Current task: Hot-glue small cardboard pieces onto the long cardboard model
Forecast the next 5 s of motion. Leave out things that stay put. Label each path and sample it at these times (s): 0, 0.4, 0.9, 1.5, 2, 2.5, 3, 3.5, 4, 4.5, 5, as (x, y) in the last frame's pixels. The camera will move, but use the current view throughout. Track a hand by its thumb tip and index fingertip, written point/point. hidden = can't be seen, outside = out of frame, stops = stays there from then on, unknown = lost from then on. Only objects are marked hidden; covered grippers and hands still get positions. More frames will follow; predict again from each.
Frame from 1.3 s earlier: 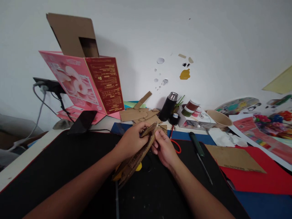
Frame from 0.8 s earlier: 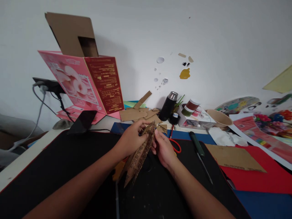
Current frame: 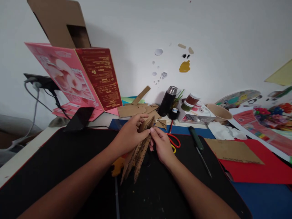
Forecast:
long cardboard model: (139, 150) (139, 149) (141, 147) (144, 144) (133, 141) (130, 140) (131, 133) (134, 136) (146, 124) (117, 102) (119, 101)
left hand: (148, 129)/(149, 117) (150, 130)/(151, 119) (151, 127)/(147, 119) (151, 127)/(148, 121) (148, 126)/(147, 125) (142, 124)/(146, 127) (136, 118)/(141, 116) (143, 122)/(147, 122) (153, 126)/(150, 126) (125, 99)/(124, 98) (128, 100)/(126, 98)
right hand: (150, 128)/(150, 137) (149, 127)/(149, 136) (151, 126)/(150, 133) (156, 125)/(153, 132) (153, 126)/(152, 132) (152, 127)/(150, 135) (145, 134)/(139, 138) (140, 143)/(137, 143) (148, 130)/(149, 133) (118, 183)/(119, 157) (124, 169)/(121, 159)

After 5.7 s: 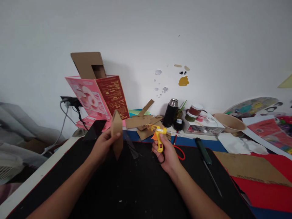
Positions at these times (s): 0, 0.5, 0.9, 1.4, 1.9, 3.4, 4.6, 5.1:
long cardboard model: (117, 134) (119, 144) (119, 146) (120, 148) (120, 144) (124, 140) stops
yellow hot glue gun: (159, 133) (154, 138) (154, 139) (155, 141) (155, 141) (152, 143) (150, 143) (150, 143)
left hand: (123, 134)/(121, 131) (121, 142)/(124, 138) (122, 140)/(126, 138) (122, 145)/(125, 140) (121, 142)/(123, 136) (126, 147)/(122, 137) (125, 147)/(121, 137) (124, 146)/(121, 137)
right hand: (159, 133)/(158, 138) (156, 135)/(148, 141) (153, 138)/(149, 151) (150, 142)/(149, 159) (149, 143)/(149, 159) (147, 144)/(146, 156) (145, 146)/(145, 161) (145, 146)/(145, 160)

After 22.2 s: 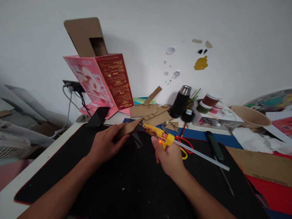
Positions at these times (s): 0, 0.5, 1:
right hand: (152, 136)/(147, 142) (153, 136)/(148, 143) (153, 135)/(156, 154)

